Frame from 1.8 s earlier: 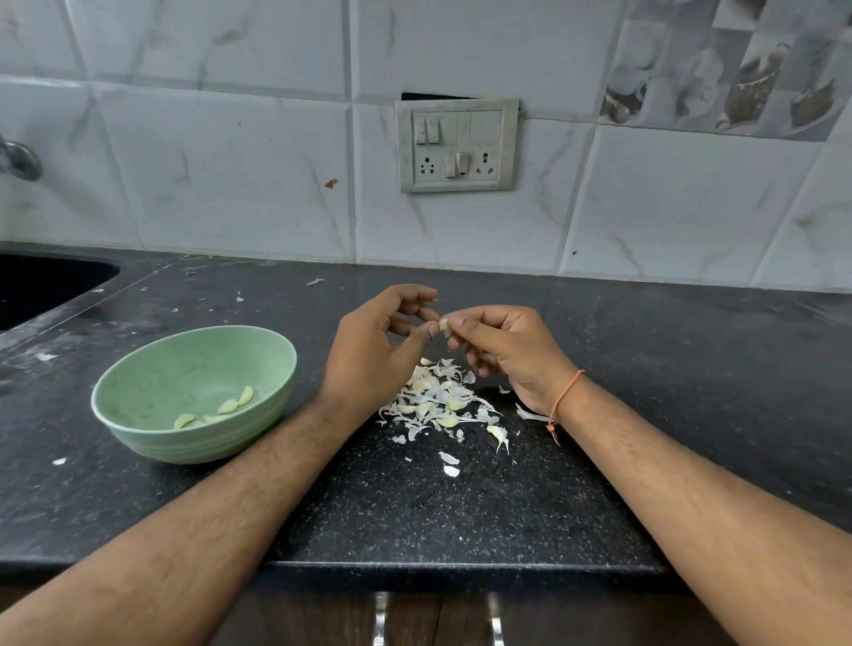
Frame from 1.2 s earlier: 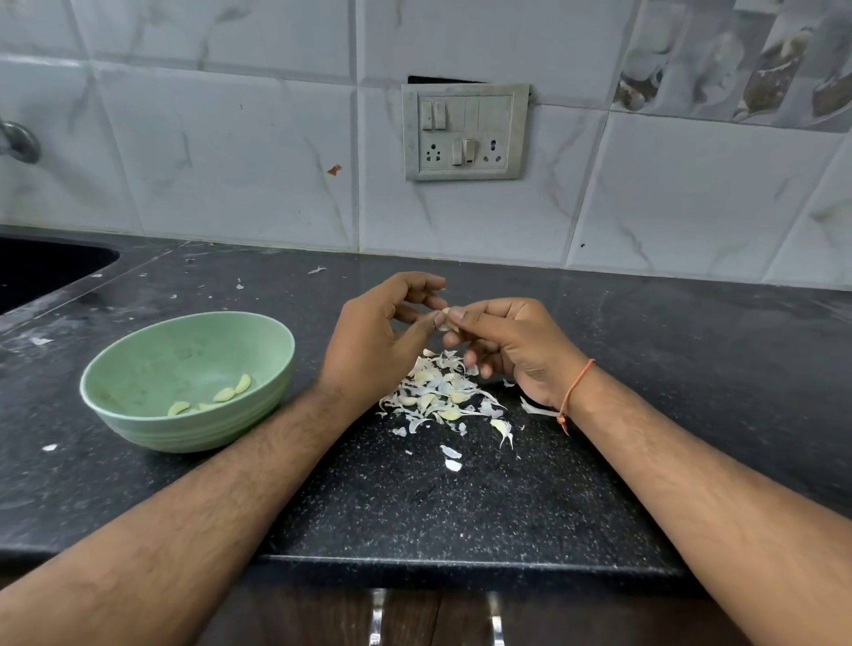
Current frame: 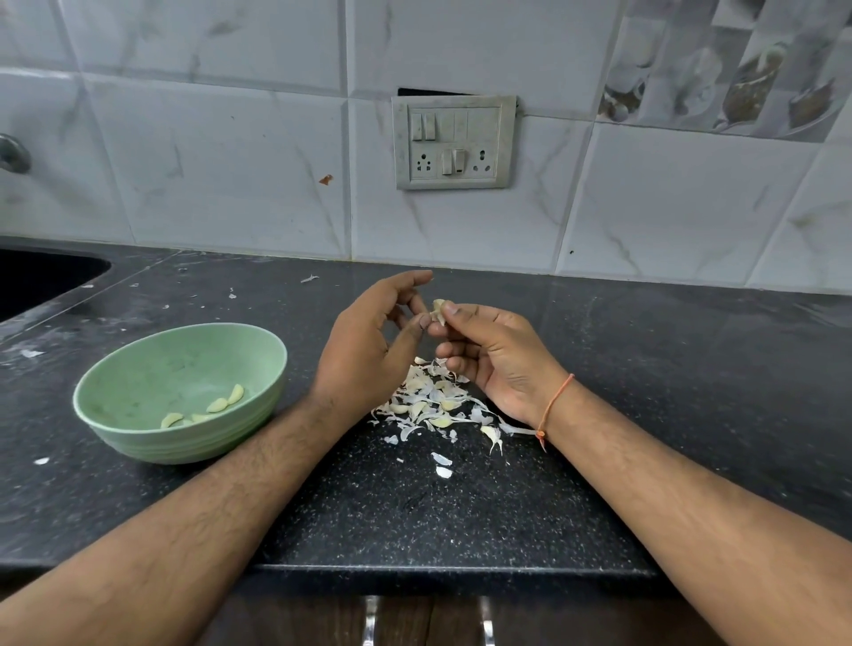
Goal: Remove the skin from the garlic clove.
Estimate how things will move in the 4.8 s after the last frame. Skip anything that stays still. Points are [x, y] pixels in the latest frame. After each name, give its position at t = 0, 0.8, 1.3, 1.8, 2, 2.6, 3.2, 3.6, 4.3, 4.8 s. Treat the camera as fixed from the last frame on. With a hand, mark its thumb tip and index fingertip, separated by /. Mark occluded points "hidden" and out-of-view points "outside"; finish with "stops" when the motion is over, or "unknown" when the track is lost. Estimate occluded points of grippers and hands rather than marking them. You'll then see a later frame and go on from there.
small pale garlic clove: [439, 310] [435, 314] [452, 302] [433, 324] [435, 319] [439, 322] [438, 331] stops
left hand: [425, 319]/[425, 274] [423, 326]/[433, 292] [432, 336]/[429, 298] [430, 328]/[427, 289] [428, 324]/[421, 288] [435, 329]/[426, 294] [434, 336]/[424, 298] [437, 336]/[423, 294] [438, 335]/[427, 293] [415, 323]/[412, 287]
right hand: [442, 310]/[432, 320] [439, 318]/[433, 323] [457, 308]/[447, 305] [439, 331]/[433, 330] [439, 329]/[434, 322] [445, 324]/[441, 322] [441, 330]/[437, 333] stops

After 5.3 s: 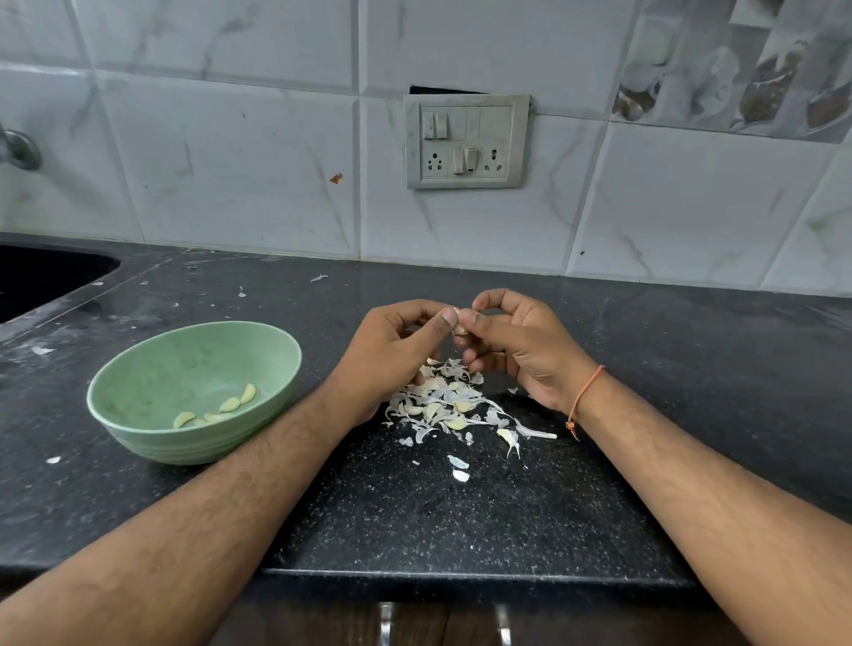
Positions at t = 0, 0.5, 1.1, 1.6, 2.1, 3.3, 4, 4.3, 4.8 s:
left hand: [446, 314]/[459, 320] [434, 310]/[445, 317] [435, 315]/[442, 305] [435, 311]/[442, 299] [440, 314]/[445, 301] [438, 316]/[440, 307] [433, 310]/[441, 299] [434, 312]/[439, 297] [444, 321]/[452, 315]
right hand: [463, 320]/[469, 309] [454, 332]/[457, 321] [454, 331]/[458, 320] [451, 331]/[449, 329] [455, 334]/[452, 337] [455, 333]/[456, 338] [488, 337]/[465, 334] [459, 320]/[458, 333] [455, 331]/[449, 337]

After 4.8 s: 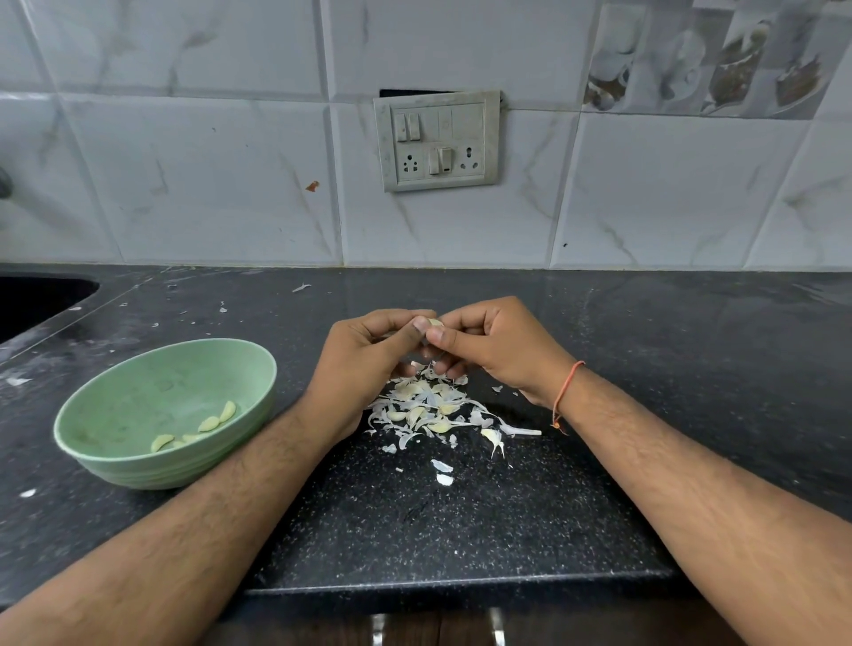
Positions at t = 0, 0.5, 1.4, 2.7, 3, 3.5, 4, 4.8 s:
left hand: [422, 324]/[430, 317] [416, 319]/[429, 318] [421, 338]/[426, 326] [436, 350]/[425, 344] [428, 347]/[422, 341] [427, 329]/[427, 330] [417, 329]/[422, 337] [434, 343]/[427, 338]
right hand: [434, 334]/[429, 339] [434, 335]/[423, 332] [434, 343]/[432, 324] [434, 347]/[427, 329] [433, 346]/[426, 327] [443, 330]/[442, 315] [441, 331]/[438, 317] [436, 344]/[430, 327]

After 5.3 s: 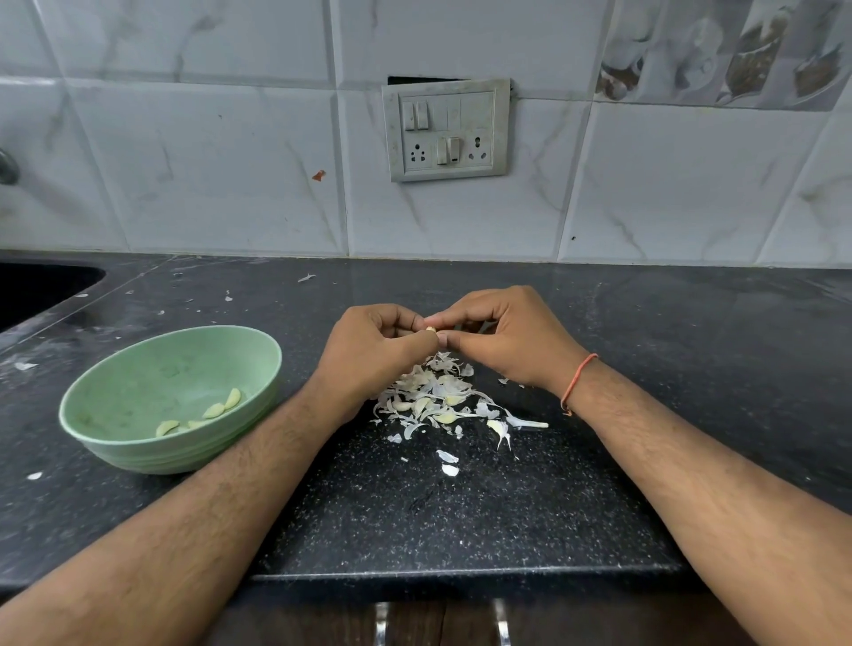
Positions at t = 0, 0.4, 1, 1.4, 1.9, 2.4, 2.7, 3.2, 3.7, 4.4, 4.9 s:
small pale garlic clove: [431, 330] [431, 331] [434, 321] [437, 320] [438, 326] [443, 316] [449, 300] [437, 307] [432, 315] [428, 314] [431, 306]
left hand: [440, 341]/[432, 338] [435, 341]/[432, 339] [433, 324]/[432, 325] [430, 322]/[434, 324] [428, 329]/[436, 335] [428, 325]/[432, 328] [397, 317]/[421, 333] [436, 314]/[438, 304] [429, 322]/[435, 311] [427, 325]/[434, 314] [418, 317]/[426, 308]
right hand: [439, 340]/[429, 322] [438, 341]/[427, 323] [441, 329]/[438, 315] [437, 332]/[430, 306] [440, 339]/[431, 313] [446, 325]/[440, 306] [454, 310]/[446, 296] [446, 319]/[445, 307] [436, 322]/[438, 319] [433, 319]/[433, 318] [440, 309]/[436, 312]

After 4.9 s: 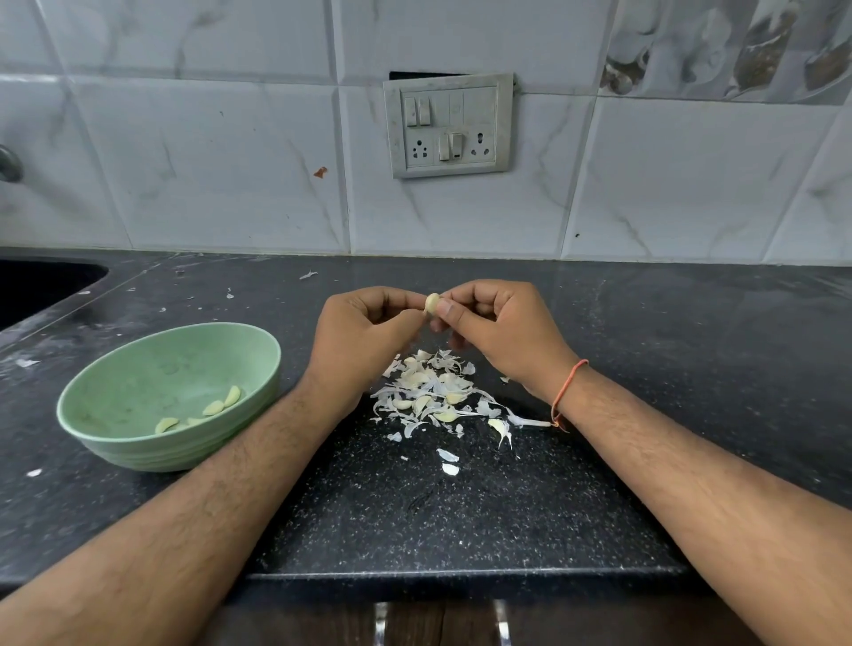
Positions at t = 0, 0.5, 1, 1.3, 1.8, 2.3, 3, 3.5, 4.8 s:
small pale garlic clove: [433, 304] [438, 299] [437, 303] [437, 303] [441, 309] [441, 317] stops
left hand: [419, 314]/[427, 305] [430, 304]/[429, 306] [410, 312]/[420, 307] [416, 313]/[433, 313] [426, 318]/[435, 304] [435, 324]/[434, 318] [437, 327]/[440, 319] [435, 328]/[435, 335] [431, 323]/[429, 334]
right hand: [442, 307]/[437, 309] [447, 302]/[443, 305] [443, 305]/[442, 309] [442, 309]/[446, 304] [442, 319]/[443, 302] [446, 324]/[437, 303] stops

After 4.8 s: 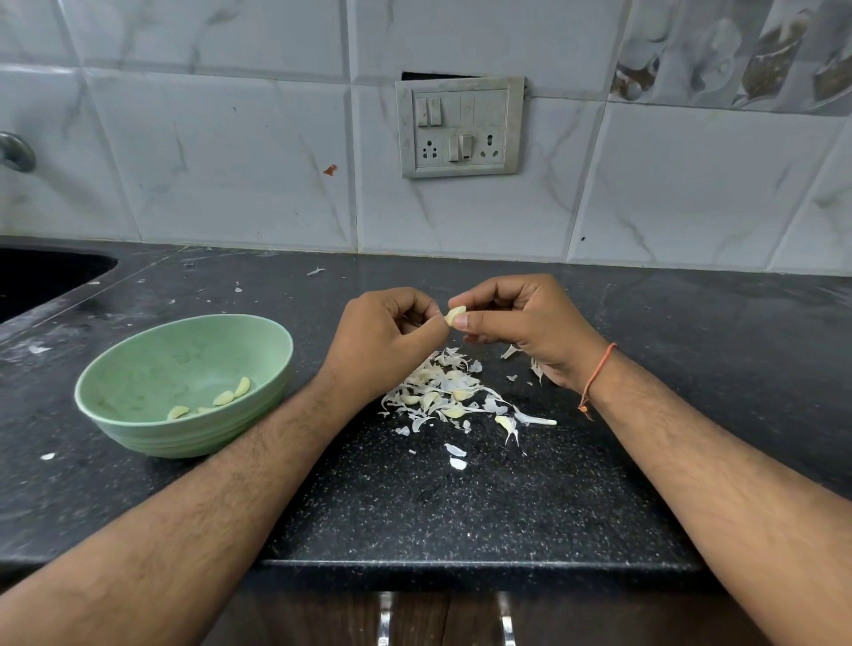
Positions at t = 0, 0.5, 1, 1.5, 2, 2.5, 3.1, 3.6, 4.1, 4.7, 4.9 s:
small pale garlic clove: [455, 316] [457, 319] [459, 311] [456, 309] [457, 301] [461, 291] [454, 297] [454, 296] [458, 306] [354, 250] [246, 310]
left hand: [440, 320]/[438, 331] [435, 319]/[434, 327] [425, 317]/[438, 325] [454, 325]/[457, 302] [454, 317]/[455, 298] [449, 304]/[446, 303] [439, 308]/[443, 302] [439, 307]/[441, 302] [453, 314]/[451, 313] [343, 248]/[351, 252] [235, 304]/[247, 300]
right hand: [460, 324]/[456, 307] [463, 331]/[455, 310] [462, 320]/[460, 305] [460, 317]/[460, 305] [464, 312]/[461, 295] [469, 304]/[464, 285] [475, 300]/[467, 300] [475, 298]/[463, 300] [475, 304]/[464, 299] [374, 245]/[374, 248] [269, 304]/[274, 308]

